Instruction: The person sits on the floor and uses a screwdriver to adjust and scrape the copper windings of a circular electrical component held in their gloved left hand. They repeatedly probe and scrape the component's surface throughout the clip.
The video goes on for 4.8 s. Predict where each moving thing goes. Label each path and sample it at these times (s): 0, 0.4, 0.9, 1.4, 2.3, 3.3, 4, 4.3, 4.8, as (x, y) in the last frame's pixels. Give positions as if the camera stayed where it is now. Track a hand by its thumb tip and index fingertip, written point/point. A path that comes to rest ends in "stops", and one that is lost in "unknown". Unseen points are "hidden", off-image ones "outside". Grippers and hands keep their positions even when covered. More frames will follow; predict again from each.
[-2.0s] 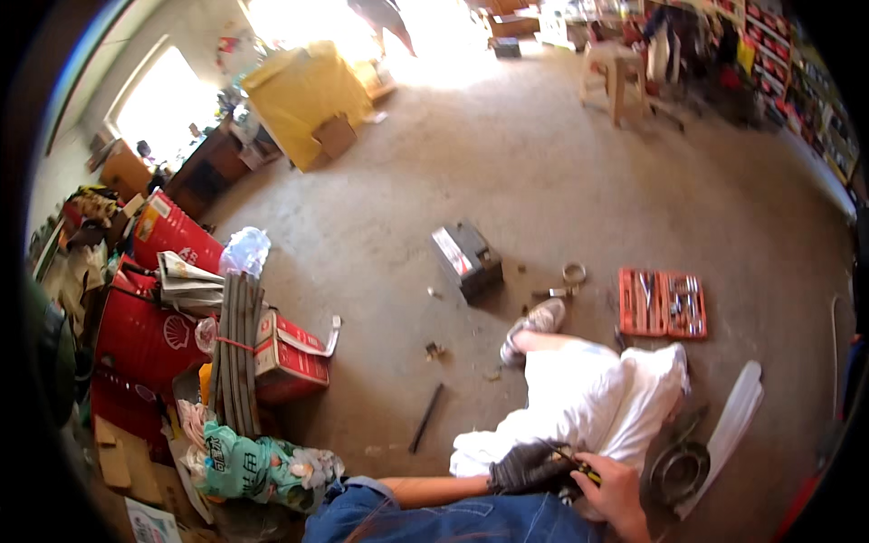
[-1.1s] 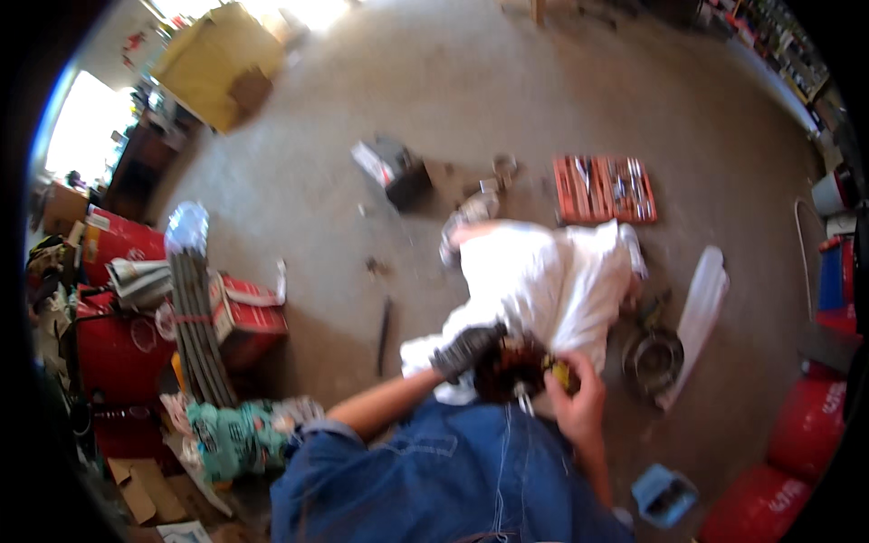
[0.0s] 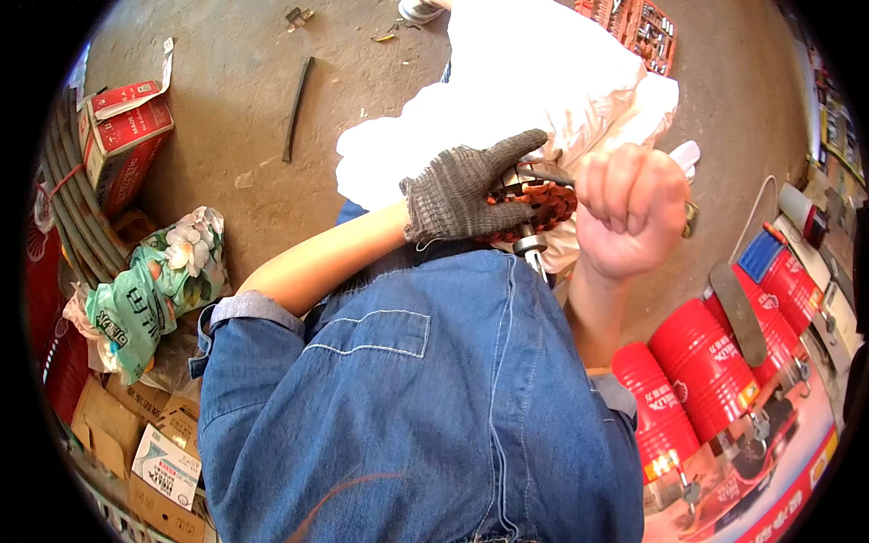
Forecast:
circular motor stator with copper windings: (535, 201) (530, 200) (529, 200) (531, 200) (530, 199) (531, 193) (535, 230) stops
yellow and black screwdriver: (627, 197) (612, 224) (605, 247) (574, 280) (553, 284) (513, 273) (622, 276) (611, 226) (637, 198)
left hand: (523, 214)/(529, 136) (523, 214)/(526, 135) (518, 211)/(525, 139) (519, 214)/(527, 146) (519, 214)/(517, 129) (522, 212)/(524, 121) (508, 250)/(538, 205) (507, 259)/(536, 212) (505, 257)/(539, 210)
right hand: (694, 195)/(651, 234) (676, 244)/(635, 268) (690, 298)/(626, 293) (575, 374)/(559, 305) (528, 390)/(535, 310) (447, 318)/(507, 281) (706, 352)/(638, 281) (716, 217)/(637, 223) (740, 184)/(665, 196)

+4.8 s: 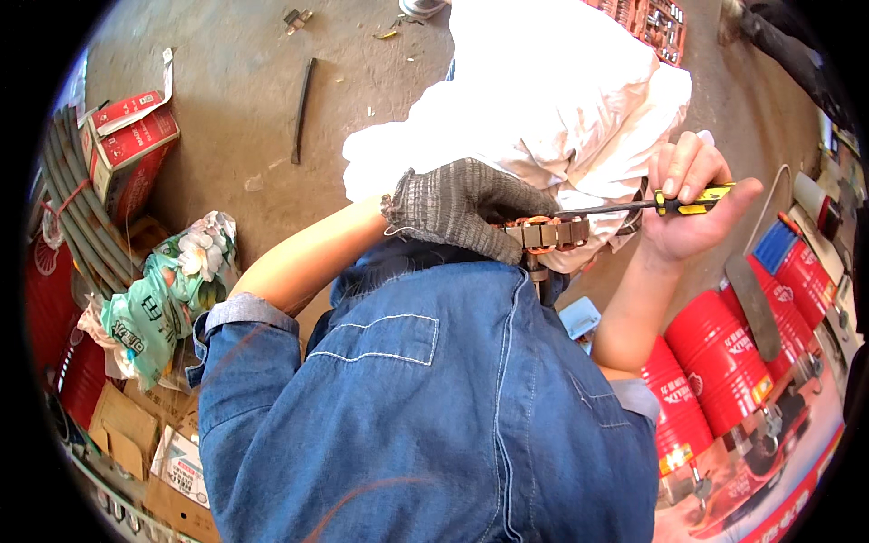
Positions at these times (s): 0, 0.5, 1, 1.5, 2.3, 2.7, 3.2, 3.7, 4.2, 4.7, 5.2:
circular motor stator with copper windings: (543, 233) (545, 228) (540, 227) (543, 220) (534, 204) stops
yellow and black screwdriver: (652, 204) (619, 184) (577, 189) (624, 206) (609, 279) (587, 277) (559, 285) (528, 273) (534, 276) (555, 289) (540, 287)
left hand: (517, 262)/(551, 212) (517, 258)/(548, 209) (511, 257)/(541, 204) (514, 254)/(550, 195) (511, 211)/(508, 160) (506, 213)/(500, 162) (505, 216)/(504, 172) (506, 214)/(507, 157) (517, 204)/(505, 149) (515, 181)/(506, 150) (511, 204)/(505, 150)
right hand: (758, 192)/(681, 202) (719, 143)/(647, 174) (636, 136)/(596, 178) (725, 190)/(651, 201) (623, 298)/(624, 279) (569, 288)/(603, 275) (521, 295)/(565, 285) (498, 282)/(513, 271) (500, 285)/(521, 273) (511, 324)/(540, 314) (505, 309)/(533, 295)

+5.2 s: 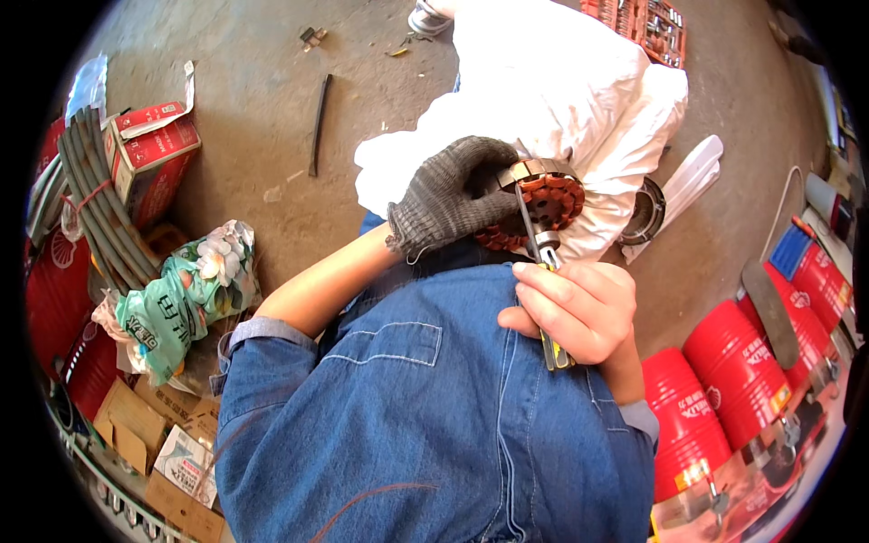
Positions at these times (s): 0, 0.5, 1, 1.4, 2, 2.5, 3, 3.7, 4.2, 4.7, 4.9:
circular motor stator with copper windings: (535, 200) (535, 193) (532, 206) (546, 222) (547, 233) (547, 264) (547, 258) (549, 257) (547, 254) (549, 247) (549, 243)
yellow and black screwdriver: (540, 280) (536, 263) (630, 231) (630, 150) (598, 148) (569, 189) (626, 208) (623, 239) (628, 259) (587, 358) (577, 363)
left hand: (514, 205)/(507, 153) (513, 203)/(505, 152) (502, 221)/(507, 153) (517, 253)/(533, 175) (515, 268)/(537, 186) (517, 305)/(553, 232) (518, 301)/(553, 239) (520, 299)/(555, 235) (521, 297)/(556, 234) (518, 282)/(540, 237) (519, 277)/(535, 241)
right hand: (507, 303)/(533, 288) (493, 284)/(527, 274) (666, 237)/(650, 213) (689, 94)/(654, 123) (638, 69)/(612, 120) (588, 129)/(568, 183) (702, 170)/(643, 188) (655, 234)/(621, 224) (663, 250)/(633, 245) (552, 408)/(585, 348) (529, 406)/(570, 353)

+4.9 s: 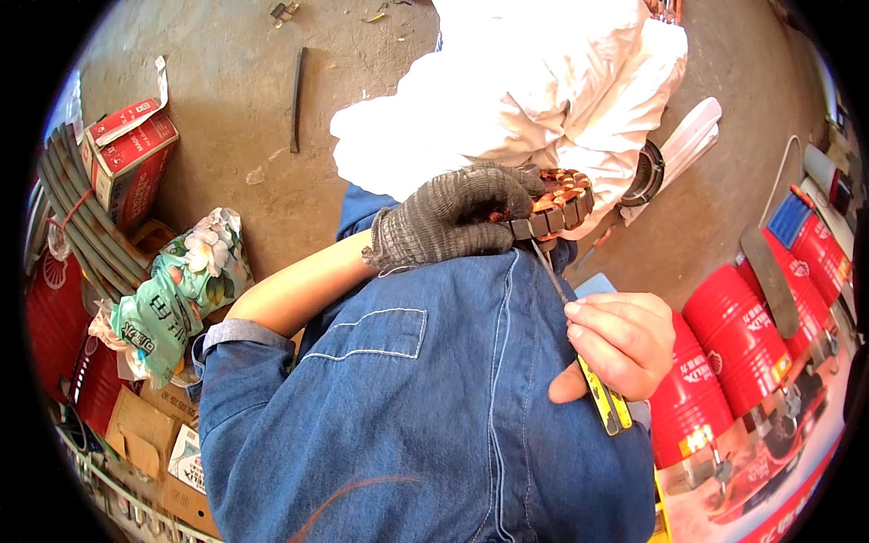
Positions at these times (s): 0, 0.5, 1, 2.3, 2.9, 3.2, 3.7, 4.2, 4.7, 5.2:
circular motor stator with copper windings: (547, 208) (542, 199) (537, 179) (537, 172) (536, 173) (539, 190) (530, 171) stops
yellow and black screwdriver: (584, 339) (583, 330) (625, 244) (601, 286) (550, 282) (556, 307) (591, 289) (573, 293) (557, 276) (553, 314)
left hand: (516, 246)/(531, 205) (511, 220)/(522, 189) (506, 195)/(517, 164) (503, 188)/(516, 155) (506, 190)/(514, 165) (508, 213)/(518, 184) (493, 174)/(509, 140) (484, 163)/(501, 139) stops
right hand: (533, 387)/(576, 330) (534, 364)/(580, 311) (616, 237)/(639, 227) (560, 278)/(602, 261) (509, 266)/(538, 261) (525, 287)/(547, 290) (564, 270)/(587, 267) (531, 276)/(559, 273) (525, 266)/(543, 262) (519, 277)/(533, 279)

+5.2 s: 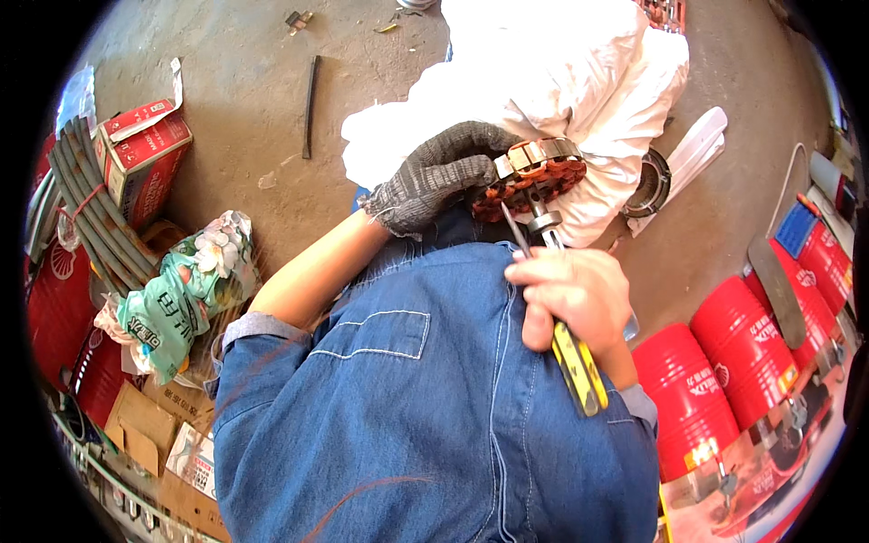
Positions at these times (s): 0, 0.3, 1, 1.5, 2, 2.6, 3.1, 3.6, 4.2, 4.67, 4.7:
yellow and black screwdriver: (554, 316) (552, 317) (569, 275) (610, 275) (608, 243) (626, 246) (644, 282) (675, 268) (650, 200) (665, 209) (677, 220)
left hand: (488, 164)/(506, 145) (493, 164)/(510, 146) (493, 166)/(506, 142) (532, 195)/(522, 134) (534, 181)/(520, 131) (538, 182)/(521, 132) (537, 180)/(521, 130) stops
right hand: (521, 279)/(535, 281) (519, 271)/(535, 276) (536, 240)/(550, 245) (573, 305)/(586, 250) (597, 225)/(579, 216) (641, 239)/(603, 217) (642, 251)/(604, 229) (708, 300)/(641, 253) (667, 172)/(625, 205) (676, 180)/(640, 207) (683, 188)/(645, 212)

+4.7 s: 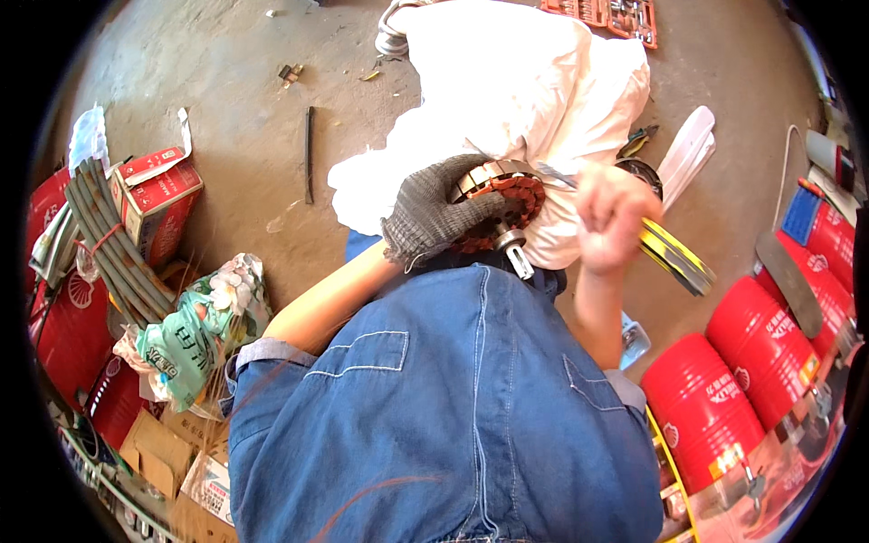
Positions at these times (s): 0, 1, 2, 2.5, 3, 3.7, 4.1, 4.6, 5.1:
yellow and black screwdriver: (631, 225) (608, 199) (587, 254) (613, 134) (632, 155) (606, 163) (604, 188) (568, 222) (595, 200)
right hand: (627, 192)/(603, 223) (602, 171)/(588, 210) (574, 220)/(563, 241) (610, 97)/(583, 137) (691, 150)/(646, 138) (677, 142)/(620, 173) (658, 155)/(619, 189) (598, 205)/(567, 221) (663, 192)/(590, 191)

